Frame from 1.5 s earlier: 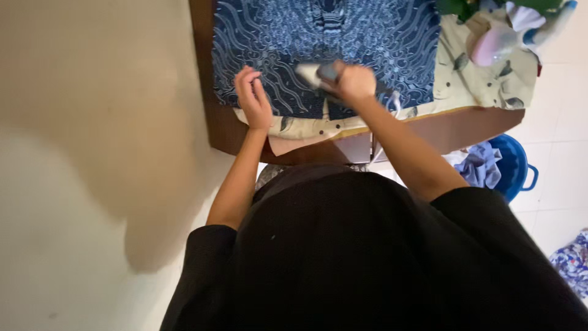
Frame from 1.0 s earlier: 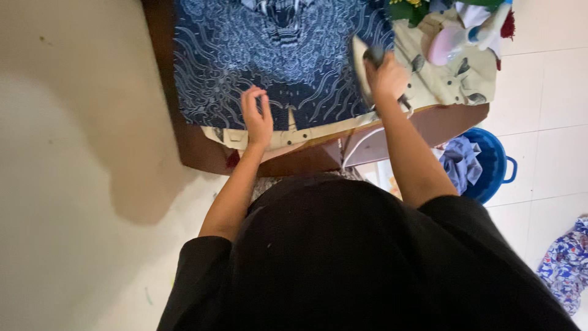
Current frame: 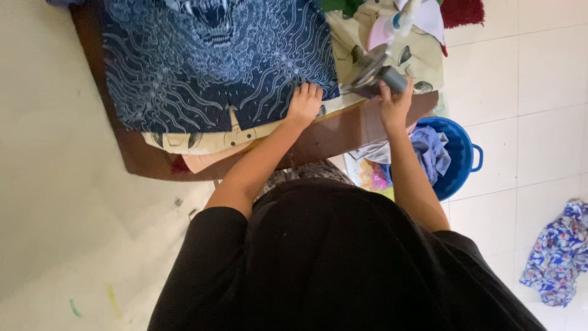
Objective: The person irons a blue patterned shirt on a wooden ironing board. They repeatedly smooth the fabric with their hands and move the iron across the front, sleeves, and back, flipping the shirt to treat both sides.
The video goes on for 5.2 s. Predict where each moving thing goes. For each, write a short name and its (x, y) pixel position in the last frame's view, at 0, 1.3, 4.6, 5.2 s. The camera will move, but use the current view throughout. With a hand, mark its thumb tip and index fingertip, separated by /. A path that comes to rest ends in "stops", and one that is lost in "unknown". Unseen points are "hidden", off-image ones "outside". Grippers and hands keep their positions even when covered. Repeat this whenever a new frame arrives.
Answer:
blue tiger-patterned shirt: (216, 41) (204, 30) (205, 55) (205, 59)
grey and white clothes iron: (378, 74) (367, 60) stops
left hand: (316, 98)/(316, 90) (239, 72)/(229, 54) (127, 19)/(91, 1) (132, 96)/(128, 95)
right hand: (382, 85)/(395, 76) (275, 105)/(266, 67) (282, 11)/outside (307, 63)/(320, 49)

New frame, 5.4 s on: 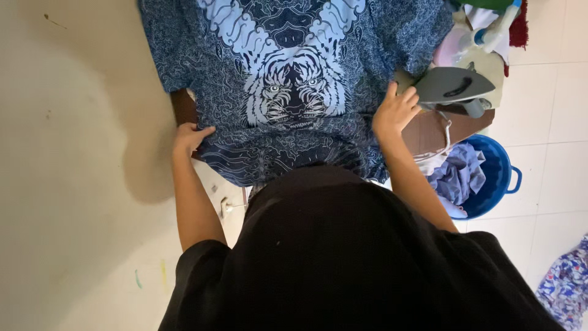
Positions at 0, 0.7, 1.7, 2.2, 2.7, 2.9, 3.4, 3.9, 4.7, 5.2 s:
blue tiger-patterned shirt: (294, 83) (302, 69) (314, 81) (298, 73) stops
grey and white clothes iron: (452, 89) (452, 89) (452, 89) (452, 89) (452, 89) (452, 89) (452, 89) (452, 89) (448, 62) (339, 65)
pink spray bottle: (470, 40) (470, 40) (534, 52) (386, 90) (317, 130) (343, 141) (440, 117) (481, 18) (487, 17) (487, 17)
left hand: (212, 124)/(204, 126) (282, 81)/(271, 68) (374, 137)/(368, 123) (297, 102)/(298, 99) (224, 98)/(224, 96) (232, 96)/(232, 94) (323, 78)/(324, 76) (378, 78)/(380, 76) (318, 87)/(317, 76) (314, 106)/(282, 70)
right hand: (390, 104)/(394, 85) (434, 51)/(453, 34) (510, 46)/(530, 29) (368, 56)/(375, 55) (292, 111)/(297, 103) (319, 118)/(325, 109) (428, 98)/(438, 83) (487, 3)/outside (440, 77)/(457, 67) (341, 60)/(345, 51)

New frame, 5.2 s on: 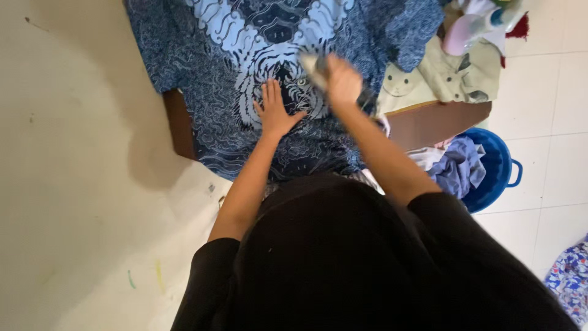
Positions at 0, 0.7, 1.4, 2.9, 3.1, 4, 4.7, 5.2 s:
blue tiger-patterned shirt: (283, 78) (283, 78) (283, 78) (283, 78) (283, 78) (283, 78) (299, 45) (300, 18)
grey and white clothes iron: (329, 77) (371, 63) (331, 29) outside outside (338, 39) (365, 31) outside
left hand: (306, 114)/(273, 79) (297, 109)/(272, 80) (295, 84)/(273, 65) unknown
right hand: (332, 69)/(336, 60) (363, 52)/(384, 47) (332, 24)/(347, 20) outside outside (342, 42)/(353, 34) (355, 23)/(373, 11) outside

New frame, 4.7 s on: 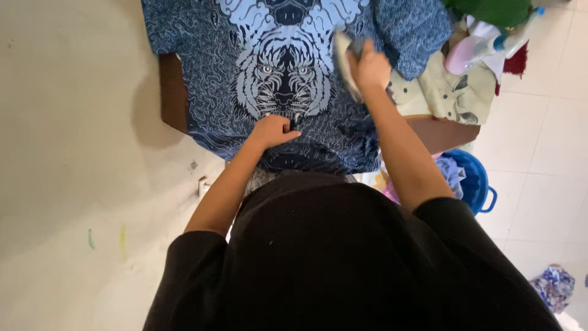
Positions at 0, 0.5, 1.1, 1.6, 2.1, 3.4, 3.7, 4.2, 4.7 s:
blue tiger-patterned shirt: (285, 69) (296, 52) (296, 21) (301, 29) (304, 23) (306, 38) (313, 41) (299, 38) (283, 48)
grey and white clothes iron: (352, 66) outside outside outside outside (239, 59) (225, 22) (240, 55) (287, 46)
left hand: (297, 135)/(284, 132) (240, 16)/(235, 15) outside outside outside outside outside (180, 7)/(156, 5) (166, 22)/(167, 31)
right hand: (348, 53)/(368, 45) outside outside outside outside (226, 58)/(228, 50) (208, 17)/(213, 5) (227, 57)/(233, 43) (273, 50)/(286, 38)

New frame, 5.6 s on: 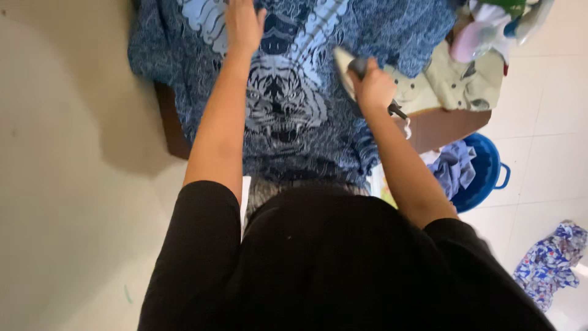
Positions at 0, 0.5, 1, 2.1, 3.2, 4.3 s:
blue tiger-patterned shirt: (280, 78) (283, 77) (286, 75) (274, 90) (284, 84) (288, 80)
grey and white clothes iron: (358, 81) (349, 59) (332, 49) (361, 73) (314, 69) (418, 102)
right hand: (347, 73)/(368, 68) (336, 70)/(354, 66) (323, 56)/(341, 50) (352, 58)/(376, 53) (310, 60)/(325, 49) (397, 88)/(420, 79)

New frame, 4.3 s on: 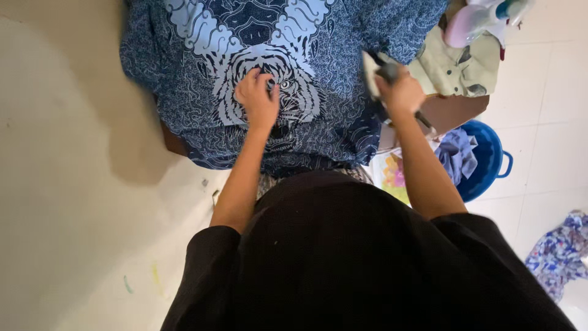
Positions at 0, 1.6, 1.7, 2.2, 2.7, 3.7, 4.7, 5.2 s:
blue tiger-patterned shirt: (266, 74) (268, 30) (267, 23) (263, 32) (258, 43) (262, 33) stops
grey and white clothes iron: (386, 85) (395, 107) (395, 107) (395, 107) (395, 107) (395, 107) (412, 89) (315, 101)
left hand: (274, 87)/(267, 77) (166, 17)/(130, 10) (178, 53)/(145, 51) (174, 88)/(169, 95) (162, 106)/(155, 108) (284, 97)/(286, 85) (356, 120)/(351, 92) (249, 92)/(233, 74)
right hand: (375, 78)/(397, 68) outside (334, 52)/(336, 44) (320, 94)/(316, 70) (332, 102)/(329, 95) (353, 46)/(371, 14) (401, 78)/(419, 73) (303, 103)/(307, 88)

